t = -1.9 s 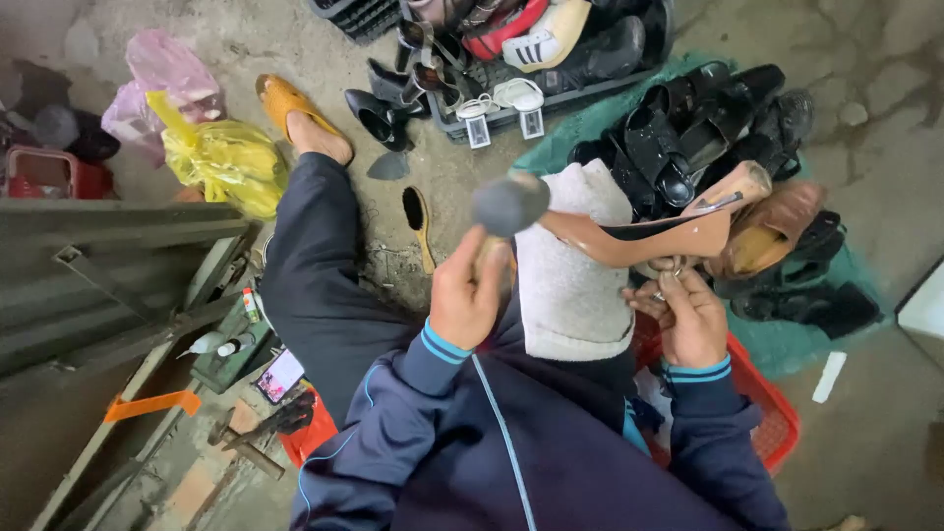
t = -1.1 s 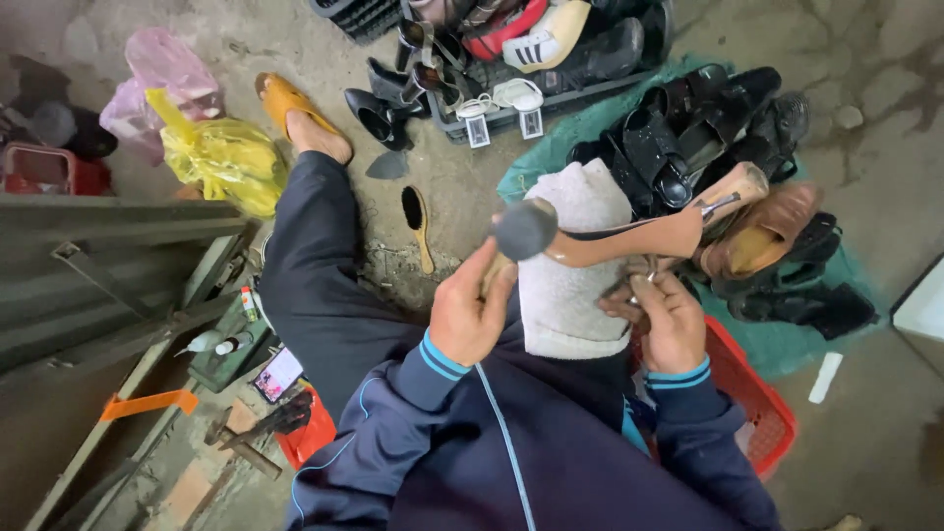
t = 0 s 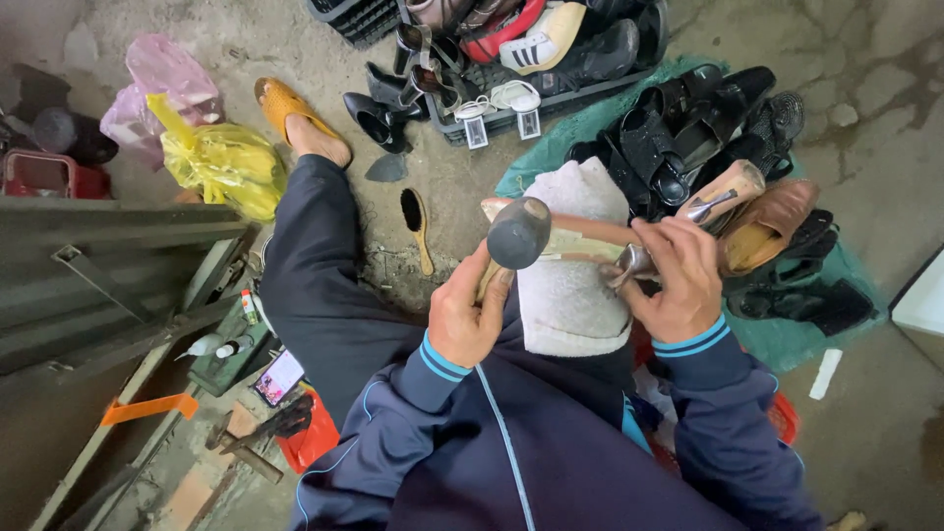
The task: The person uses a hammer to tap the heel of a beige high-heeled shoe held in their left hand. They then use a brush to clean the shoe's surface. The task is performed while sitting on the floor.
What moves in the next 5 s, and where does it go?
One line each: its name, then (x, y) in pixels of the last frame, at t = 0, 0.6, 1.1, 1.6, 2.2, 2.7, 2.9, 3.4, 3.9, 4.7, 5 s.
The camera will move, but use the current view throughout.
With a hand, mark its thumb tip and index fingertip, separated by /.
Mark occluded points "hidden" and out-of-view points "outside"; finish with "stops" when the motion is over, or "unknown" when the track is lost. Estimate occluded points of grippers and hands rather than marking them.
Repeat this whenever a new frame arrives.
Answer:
rubber mallet with wooden handle: (513, 243) (548, 243) (544, 263) (549, 263) (543, 257) (532, 240) (529, 235) stops
beige high-heeled shoe: (587, 239) (581, 237) (578, 217) (571, 210) (570, 207) (576, 213) (584, 217) (595, 222) stops
left hand: (498, 275)/(491, 237) (531, 272)/(523, 237) (527, 293)/(522, 255) (536, 292)/(527, 258) (532, 287)/(524, 250) (522, 270)/(513, 233) (520, 266)/(508, 229) stops
right hand: (617, 269)/(635, 220) (577, 286)/(614, 232) (578, 275)/(618, 229) (584, 271)/(615, 226) (578, 275)/(618, 233) (573, 269)/(624, 228) (584, 277)/(634, 233) (592, 284)/(641, 241) (593, 284)/(644, 241) (595, 280)/(646, 242) (590, 274)/(637, 273)

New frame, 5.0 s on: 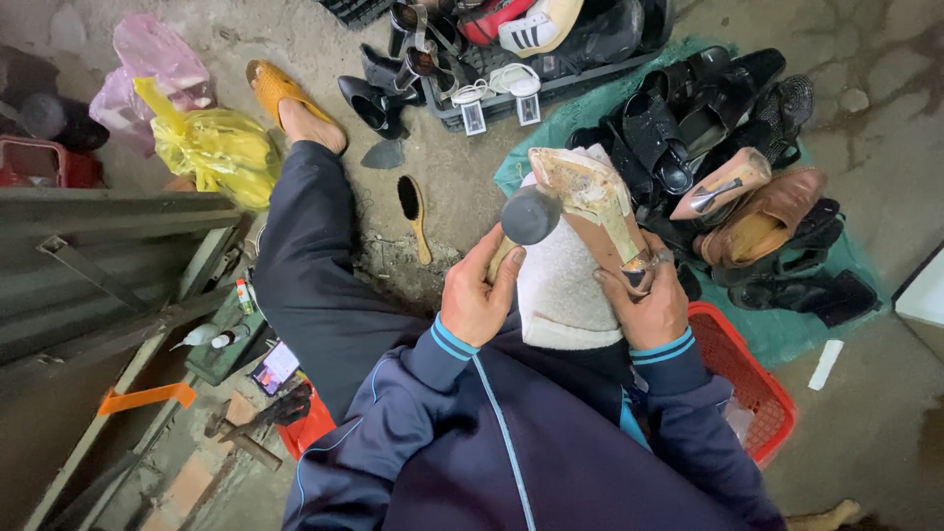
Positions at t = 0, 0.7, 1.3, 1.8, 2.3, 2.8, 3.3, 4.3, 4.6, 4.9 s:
rubber mallet with wooden handle: (524, 226) (521, 225) (515, 216) (508, 212) (511, 213) (517, 213) (513, 214) stops
left hand: (517, 255)/(508, 219) (513, 256)/(505, 219) (504, 251)/(499, 222) (501, 245)/(497, 210) (500, 247)/(494, 213) (506, 243)/(493, 211) (502, 246)/(489, 212) (500, 249)/(486, 219) (501, 250)/(491, 219) (500, 255)/(495, 222)
right hand: (590, 268)/(638, 267) (592, 274)/(640, 254) (598, 276)/(649, 232) (597, 281)/(647, 234) stops

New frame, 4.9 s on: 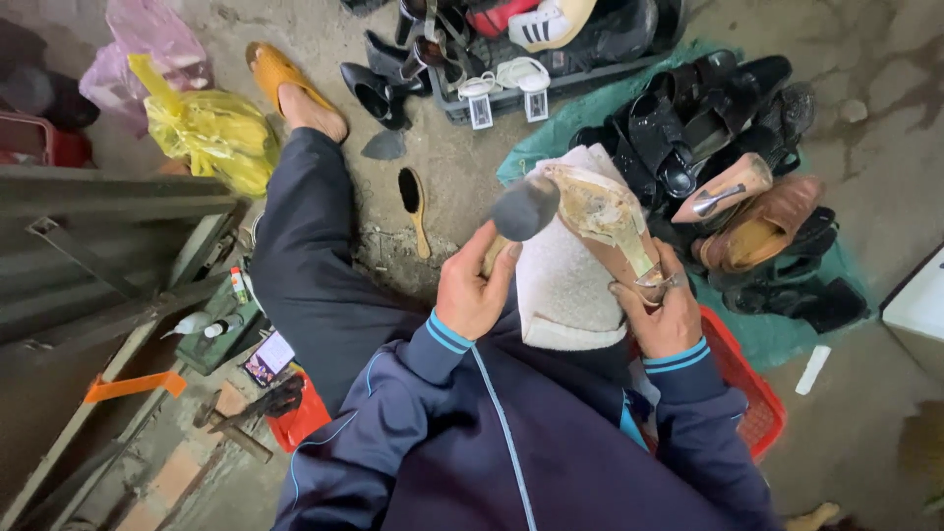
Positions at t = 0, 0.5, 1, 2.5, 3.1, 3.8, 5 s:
rubber mallet with wooden handle: (519, 217) (509, 215) (504, 190) (544, 200) (522, 221) (484, 247) (413, 242)
beige high-heeled shoe: (614, 224) (614, 225) (617, 229) (582, 180) (558, 187) (510, 186) (488, 173)
left hand: (508, 253)/(504, 219) (502, 247)/(499, 211) (491, 233)/(491, 206) (535, 233)/(523, 205) (518, 255)/(510, 220) (473, 280)/(477, 229) (409, 274)/(419, 232)
right hand: (610, 285)/(658, 238) (610, 285)/(658, 239) (620, 288)/(667, 237) (570, 241)/(622, 191) (551, 253)/(599, 191) (522, 267)/(565, 208) (491, 250)/(534, 177)

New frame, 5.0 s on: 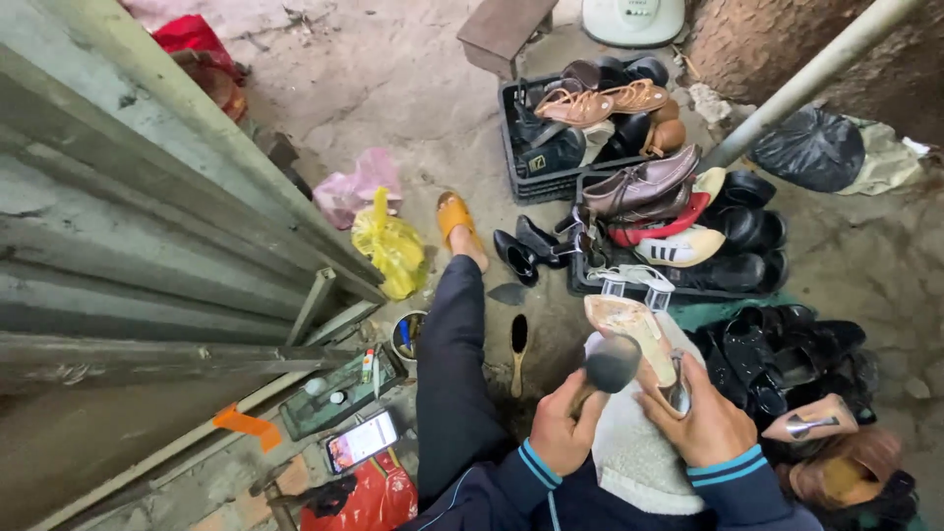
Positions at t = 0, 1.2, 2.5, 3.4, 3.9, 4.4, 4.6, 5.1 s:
rubber mallet with wooden handle: (606, 370) (714, 389) (680, 375) (657, 358) (658, 367) (650, 370) (662, 366) (672, 363)
beige high-heeled shoe: (646, 339) (713, 380) (739, 450) (746, 456) (739, 452) (712, 442) (719, 443) (736, 422)
left hand: (602, 394)/(608, 365) (698, 412)/(702, 379) (665, 394)/(675, 383) (643, 378)/(658, 388) (641, 382)/(655, 391) (632, 383)/(640, 397) (656, 376)/(643, 394) (663, 380)/(650, 396)
right hand: (640, 400)/(682, 353) (753, 391)/(719, 384) (789, 464)/(749, 485) (799, 471)/(755, 473) (793, 467)/(746, 473) (713, 497)/(736, 464) (753, 490)/(778, 459) (797, 466)/(796, 438)

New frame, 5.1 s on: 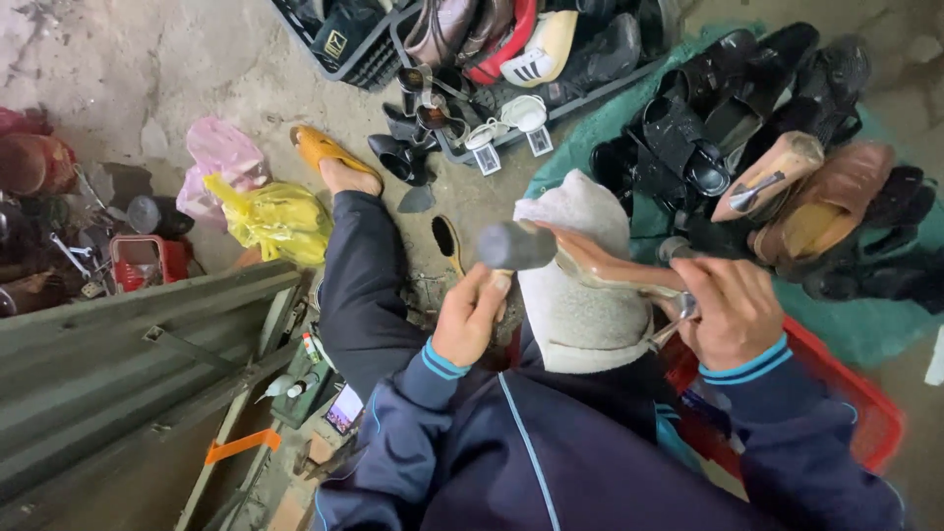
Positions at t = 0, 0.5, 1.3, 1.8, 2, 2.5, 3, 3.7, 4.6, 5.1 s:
rubber mallet with wooden handle: (512, 252) (521, 251) (557, 287) (532, 312) (524, 291) (510, 273) (429, 237) (486, 222) (497, 231) (497, 231)
beige high-heeled shoe: (615, 270) (574, 237) (541, 218) (542, 226) (531, 217) (531, 210) (563, 203) (580, 175) (584, 170) (563, 197)
left hand: (502, 280)/(503, 299) (505, 283)/(510, 273) (522, 309)/(532, 274) (515, 326)/(526, 296) (514, 317)/(518, 282) (517, 302)/(514, 271) (458, 256)/(457, 249) (494, 269)/(489, 262) (460, 275)/(453, 277) (483, 274)/(478, 264)
right hand: (690, 288)/(678, 262) (623, 263)/(612, 231) (604, 282)/(591, 233) (594, 286)/(592, 233) (597, 287)/(596, 236) (596, 283)/(595, 239) (568, 279)/(604, 233) (567, 259)/(604, 220) (570, 253)/(607, 216) (587, 273)/(611, 241)

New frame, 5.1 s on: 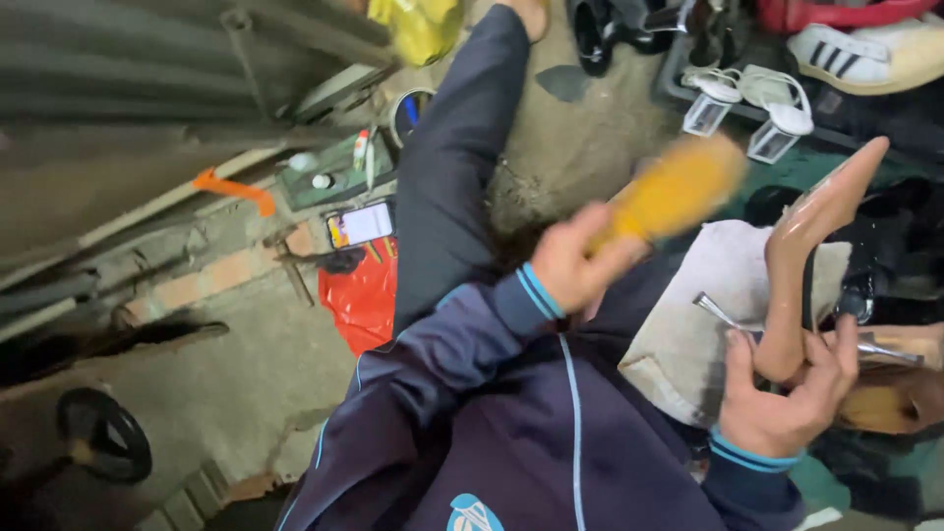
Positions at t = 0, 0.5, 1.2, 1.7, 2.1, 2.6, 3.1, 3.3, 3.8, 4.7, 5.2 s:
beige high-heeled shoe: (797, 251) (781, 255) (763, 260) (749, 312) (799, 353) (789, 320) (780, 338) (781, 350) (787, 354) (788, 349) (793, 348)
wooden shoe brush: (661, 202) (748, 312) (739, 388) (734, 304) (720, 321) (722, 292) (696, 243) (686, 221) (719, 244) (739, 270) (747, 284)
left hand: (636, 249)/(627, 229) (670, 318)/(712, 296) (675, 369)/(720, 359) (657, 313)/(685, 303) (663, 329)/(707, 285) (673, 305)/(709, 270) (654, 263)/(684, 226) (651, 241)/(672, 204) (675, 265)/(704, 228) (685, 281)/(724, 245) (695, 293)/(735, 258)
right hand: (738, 334)/(801, 332) (710, 358)/(786, 347) (703, 372)/(759, 367) (710, 382)/(767, 377) (784, 419)/(908, 392) (810, 365)/(850, 350) (802, 380)/(829, 366) (814, 395)/(834, 379) (805, 392)/(835, 380) (802, 384)/(834, 368) (811, 392)/(845, 377)

